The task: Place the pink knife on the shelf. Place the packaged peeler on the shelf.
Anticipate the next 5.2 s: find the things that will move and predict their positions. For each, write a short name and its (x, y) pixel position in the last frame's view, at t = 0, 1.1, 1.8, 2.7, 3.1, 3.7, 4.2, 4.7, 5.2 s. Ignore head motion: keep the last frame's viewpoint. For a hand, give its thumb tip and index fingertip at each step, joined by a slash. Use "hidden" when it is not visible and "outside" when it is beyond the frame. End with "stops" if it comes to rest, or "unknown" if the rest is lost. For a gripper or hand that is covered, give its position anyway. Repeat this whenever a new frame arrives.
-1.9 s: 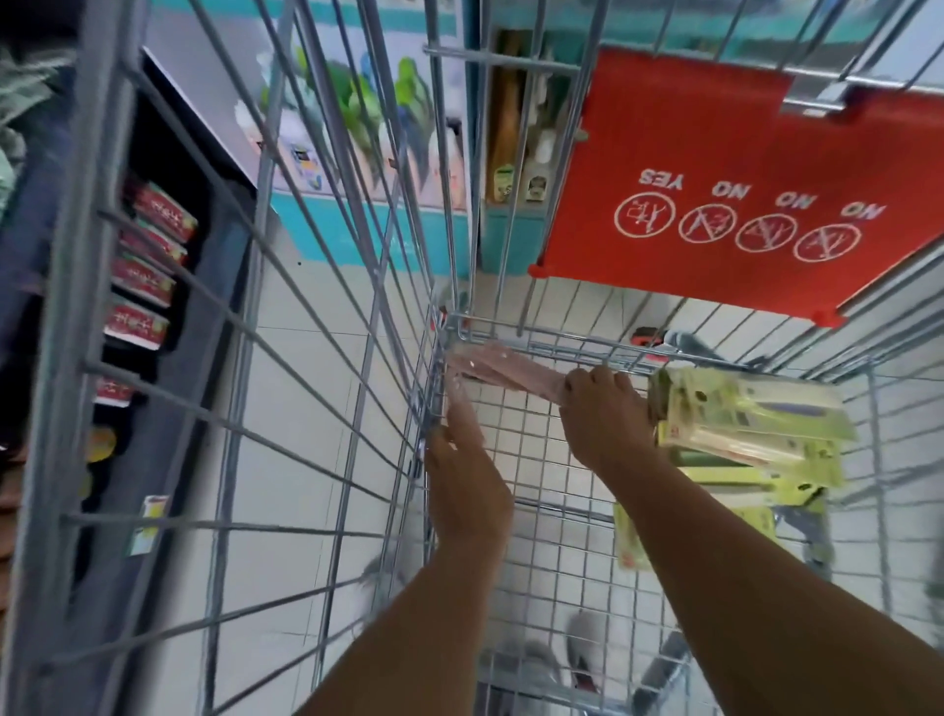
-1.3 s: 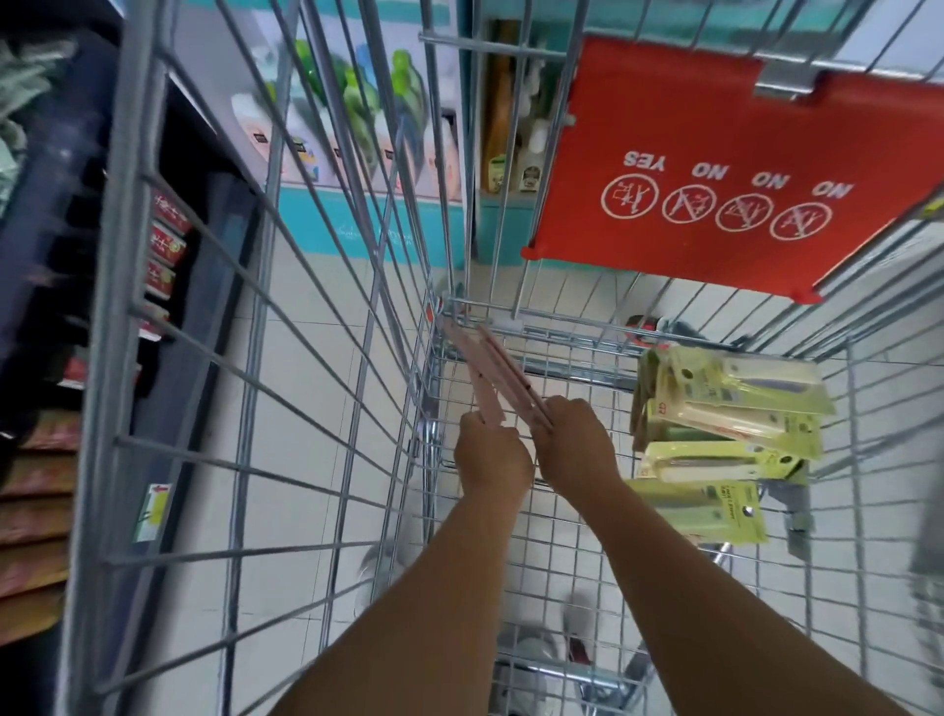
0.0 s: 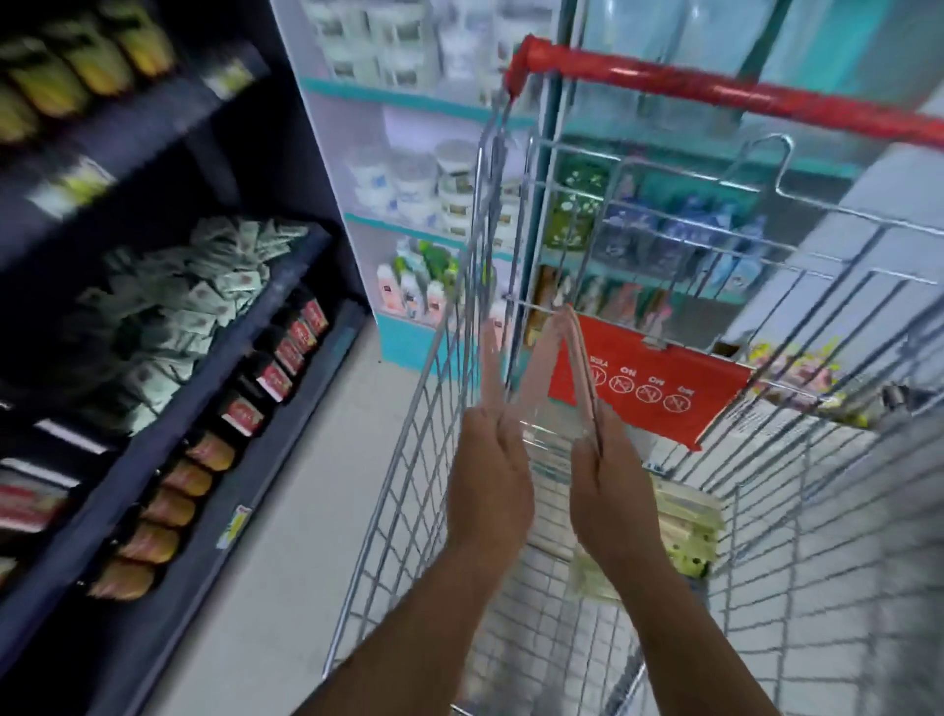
pair of pink knives: (504, 381) hidden outside outside outside hidden hidden hidden hidden
bunch of pink knives: (584, 376) hidden hidden outside outside hidden hidden hidden hidden

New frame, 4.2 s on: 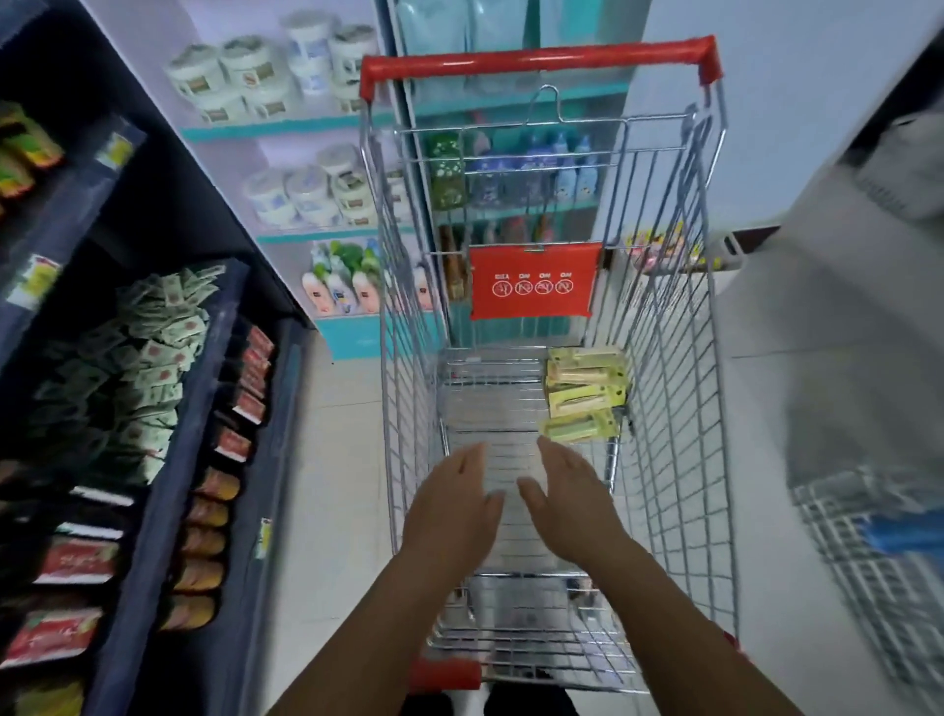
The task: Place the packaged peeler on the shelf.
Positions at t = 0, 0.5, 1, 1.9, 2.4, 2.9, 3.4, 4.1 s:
yellow-carded beige peeler packs: (586, 366) (586, 366) (586, 366) (551, 368) (541, 371) (532, 374) (523, 384) (510, 310)
yellow-carded beige peeler pack: hidden hidden hidden (563, 386) (545, 381) (537, 384) (530, 393) (518, 314)
pair of packaged beige peelers: (584, 399) (584, 399) (584, 399) (573, 412) (564, 409) (554, 409) (536, 424) (544, 360)
left hand: (502, 480)/(483, 431) (549, 384)/(545, 350) (572, 375)/(580, 341) (548, 391)/(539, 360) (556, 398)/(533, 361) (544, 406)/(530, 376) (536, 411)/(522, 394) (533, 343)/(518, 311)
right hand: (521, 471)/(541, 431) (574, 402)/(601, 387) (576, 394)/(608, 386) (566, 423)/(595, 410) (570, 412)/(580, 409) (547, 394)/(570, 409) (529, 401)/(534, 411) (544, 330)/(538, 324)

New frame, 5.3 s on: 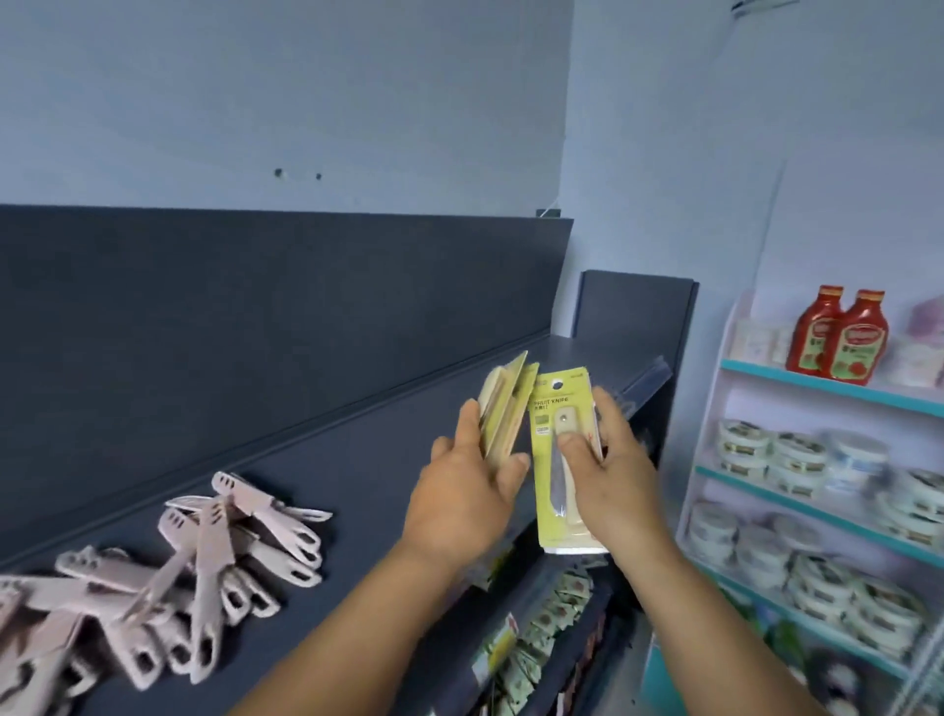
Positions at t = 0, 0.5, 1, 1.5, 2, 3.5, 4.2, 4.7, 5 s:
yellow-carded beige peeler packs: (499, 402) (437, 373) (443, 388) (435, 403) stops
yellow-carded beige peeler pack: (515, 413) (447, 380) (454, 397) (448, 421) stops
pair of packaged beige peelers: (568, 461) (503, 383) (495, 396) stops
left hand: (520, 446)/(466, 388) (449, 397)/(425, 358) (464, 397)/(428, 386) (505, 390)/(479, 360) (672, 538)/(658, 489) outside outside outside outside
right hand: (566, 427)/(590, 383) (498, 363)/(498, 351) (486, 377)/(483, 388) (514, 368)/(514, 356) (697, 519)/(705, 506) outside outside outside outside

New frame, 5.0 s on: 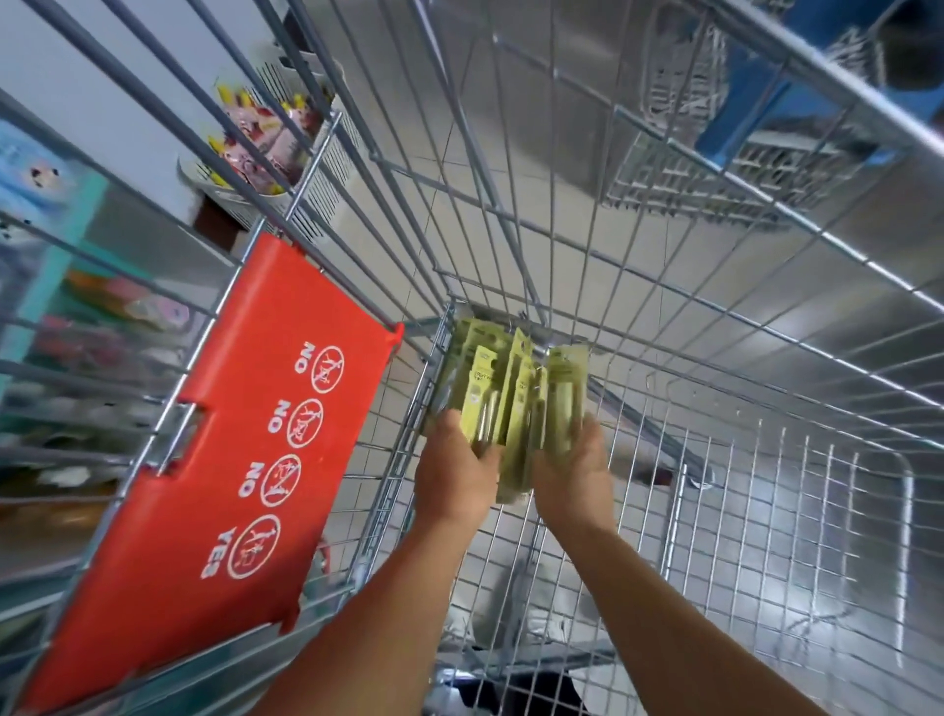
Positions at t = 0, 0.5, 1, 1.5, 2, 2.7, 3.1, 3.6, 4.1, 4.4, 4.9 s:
bunch of packaged green peelers: (487, 396) (497, 401) (498, 398) (453, 320) hidden hidden hidden hidden hidden hidden hidden
bunch of packaged green peelers with white-backed card: (558, 410) (562, 413) (566, 418) (668, 291) hidden hidden hidden hidden hidden hidden hidden
left hand: (494, 438)/(462, 415) (488, 439)/(463, 413) (494, 459)/(476, 422) (482, 519)/(392, 410) unknown
right hand: (542, 450)/(571, 417) (541, 448)/(579, 410) (551, 455)/(598, 400) (647, 422)/(766, 165) unknown

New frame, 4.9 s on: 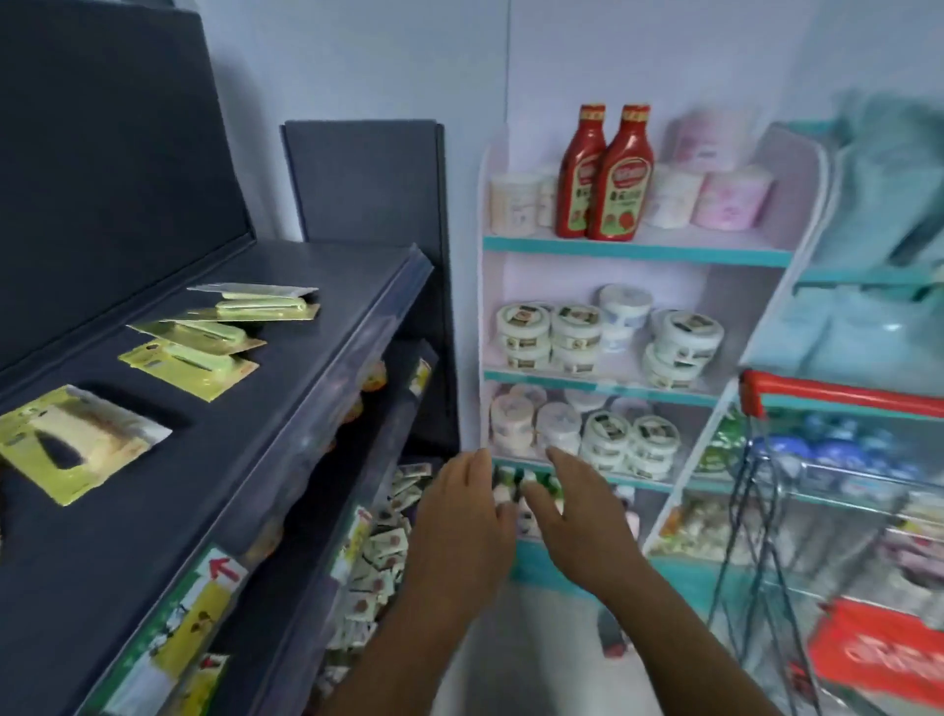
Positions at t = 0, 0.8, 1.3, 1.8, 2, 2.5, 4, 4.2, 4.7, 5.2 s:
left hand: (510, 483)/(486, 433) outside/(937, 714) outside outside outside outside outside outside outside outside
right hand: (527, 476)/(545, 439) outside outside outside outside outside outside outside outside outside

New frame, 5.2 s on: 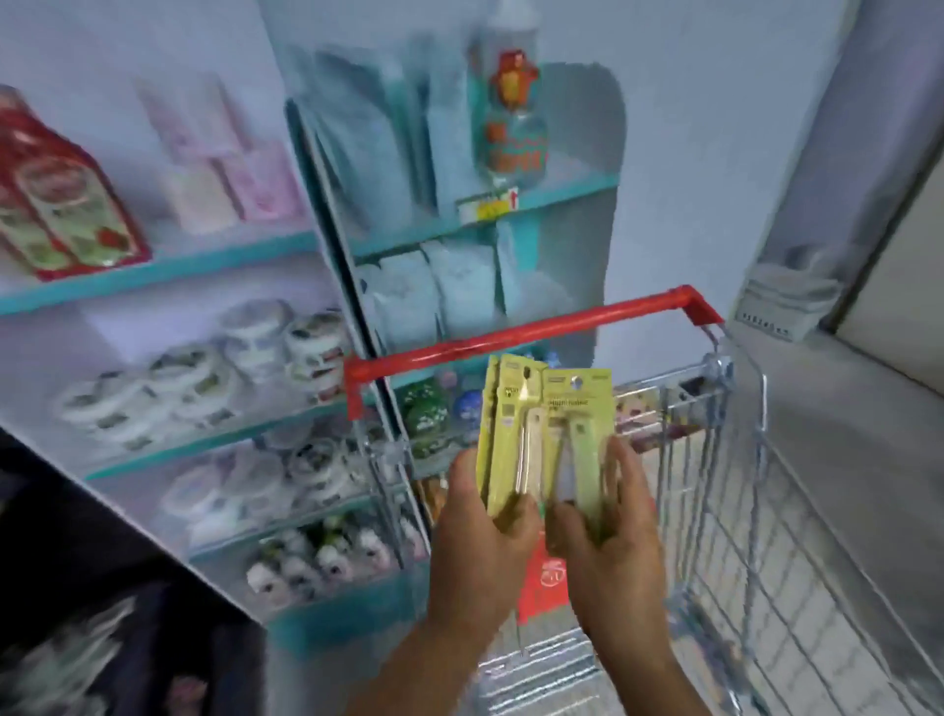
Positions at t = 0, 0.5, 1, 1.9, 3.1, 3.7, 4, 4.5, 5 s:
stack of packaged beige peelers: (512, 438) outside outside outside outside stops
yellow-carded green peeler pack: (578, 447) (22, 366) outside outside outside stops
left hand: (526, 499)/(500, 449) outside outside outside unknown
right hand: (559, 503)/(602, 435) outside/(6, 332) outside outside unknown

